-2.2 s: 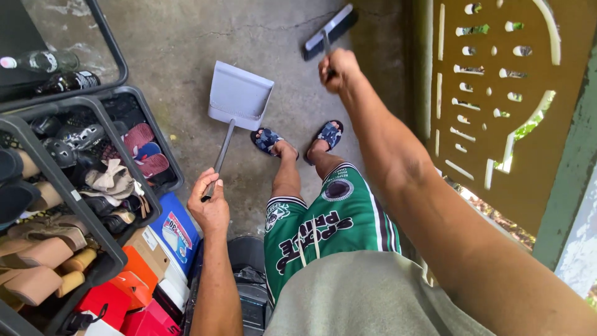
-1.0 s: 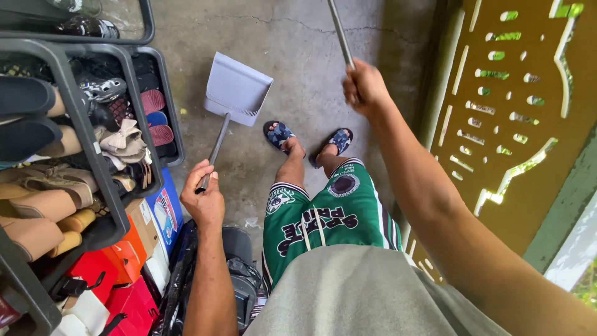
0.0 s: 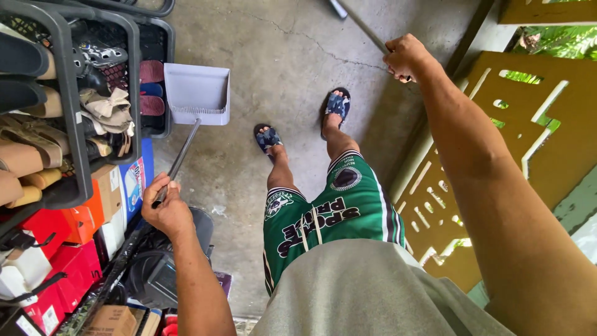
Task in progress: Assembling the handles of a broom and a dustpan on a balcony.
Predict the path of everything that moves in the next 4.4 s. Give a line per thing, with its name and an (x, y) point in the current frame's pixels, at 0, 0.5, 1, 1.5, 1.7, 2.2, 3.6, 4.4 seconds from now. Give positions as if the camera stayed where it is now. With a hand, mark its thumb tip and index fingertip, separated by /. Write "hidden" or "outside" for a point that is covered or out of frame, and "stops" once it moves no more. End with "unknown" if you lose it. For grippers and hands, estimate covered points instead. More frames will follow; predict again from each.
grey long-handled dustpan: (197, 98) (208, 80) (202, 90) (190, 107) (182, 105) (177, 83) outside outside
grey broom with metal handle: (354, 19) (303, 97) (292, 6) (237, 8) outside (188, 10) outside outside
left hand: (175, 184)/(169, 178) (192, 179)/(183, 175) (204, 177)/(196, 175) (201, 179)/(194, 176) (198, 176)/(192, 174) (196, 155)/(190, 150) (214, 87)/(207, 80) (202, 57)/(195, 48)
right hand: (385, 62)/(380, 62) (370, 126)/(359, 122) (364, 65)/(361, 63) (314, 28)/(310, 28) outside (269, 30)/(266, 30) outside outside

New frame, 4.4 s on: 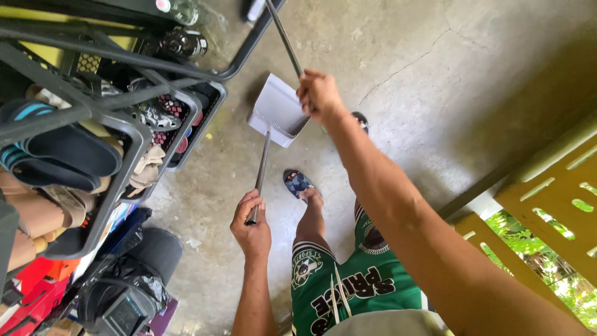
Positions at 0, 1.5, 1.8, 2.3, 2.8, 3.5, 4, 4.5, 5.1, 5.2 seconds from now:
grey long-handled dustpan: (276, 114) (275, 118) (263, 132) (250, 147) (265, 142) (310, 108) (322, 93) (306, 115) (289, 169) (288, 176)
grey broom with metal handle: (276, 19) (312, 45) (270, 79) (226, 77) (278, 59) (350, 30) (371, 27) (412, 51) (392, 141) (360, 159)
left hand: (262, 206)/(261, 199) (262, 203)/(259, 198) (255, 216)/(251, 211) (247, 227)/(243, 222) (249, 227)/(247, 221) (270, 193)/(269, 186) (274, 180)/(273, 172) (256, 195)/(255, 188) (229, 229)/(229, 224) (227, 232)/(227, 227)
right hand: (301, 79)/(300, 74) (357, 129)/(351, 119) (342, 144)/(335, 138) (277, 121)/(273, 116) (337, 139)/(329, 132) (396, 106)/(391, 97) (421, 112)/(414, 102) (434, 146)/(432, 133) (392, 222)/(391, 210) (380, 242)/(379, 226)

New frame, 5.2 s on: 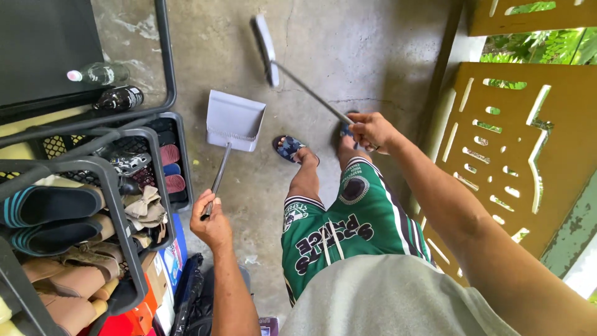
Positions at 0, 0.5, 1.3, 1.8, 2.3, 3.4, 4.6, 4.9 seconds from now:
grey long-handled dustpan: (234, 124) (260, 128) (297, 103) (308, 85) (324, 85) outside outside outside
grey broom with metal handle: (283, 69) (387, 43) (439, 40) (349, 155) (386, 65) (432, 107) (442, 121) (468, 17)
left hand: (218, 201)/(213, 196) (236, 206)/(232, 201) (267, 199)/(264, 196) (273, 187)/(269, 185) (286, 176)/(282, 172) (286, 6)/outside outside outside
right hand: (352, 126)/(345, 116) (413, 88)/(406, 85) (467, 79)/(457, 72) (417, 183)/(405, 176) (445, 92)/(434, 91) (412, 143)/(414, 144) (418, 141)/(420, 139) (422, 59)/(420, 58)

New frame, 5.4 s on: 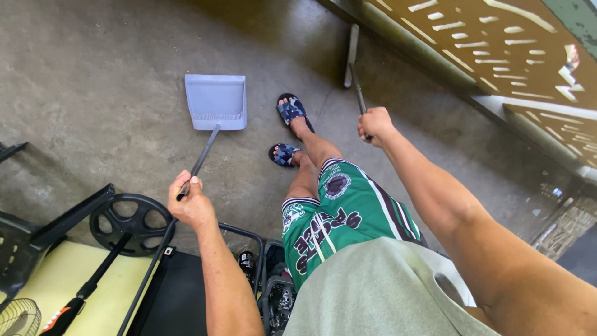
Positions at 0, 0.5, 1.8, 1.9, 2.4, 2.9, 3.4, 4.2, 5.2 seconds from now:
grey long-handled dustpan: (216, 106) (206, 103) (166, 118) (166, 121) (138, 139) (87, 162) (84, 192) (39, 214) outside
grey broom with metal handle: (353, 67) (235, 9) outside outside (217, 58) (185, 75) (96, 103) (157, 157) (15, 13)
left hand: (196, 180)/(188, 175) (197, 183)/(188, 177) (195, 201)/(184, 199) (194, 203)/(183, 201) (171, 210)/(160, 210) (133, 225)/(120, 225) (131, 246)/(119, 247) (107, 263)/(95, 266) (12, 172)/outside
right hand: (355, 118)/(355, 120) (275, 64)/(273, 65) (252, 24)/(251, 28) (269, 38)/(271, 43) (255, 96)/(255, 98) (250, 125)/(248, 125) (142, 115)/(141, 116) (191, 116)/(193, 119) outside

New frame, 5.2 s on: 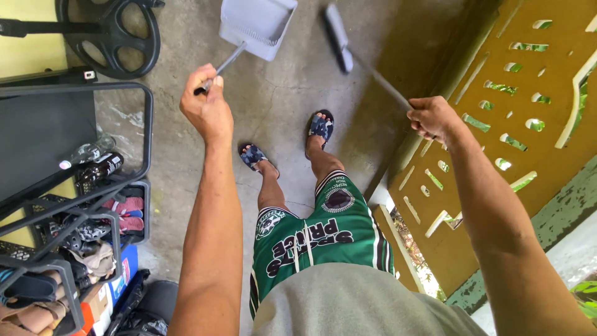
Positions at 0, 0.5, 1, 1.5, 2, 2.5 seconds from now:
grey long-handled dustpan: (255, 24) (236, 7) outside (265, 26) (270, 37) (237, 33)
grey broom with metal handle: (353, 52) (278, 103) (293, 78) outside outside outside
left hand: (218, 80)/(213, 72) (207, 57)/(200, 48) (198, 59)/(191, 49) (262, 76)/(258, 68) (310, 60)/(305, 48) (285, 83)/(281, 69)
right hand: (407, 118)/(404, 107) (343, 137)/(338, 130) (366, 142)/(363, 131) (437, 66)/(432, 58) (373, 31)/(366, 16) (248, 40)/(248, 33)

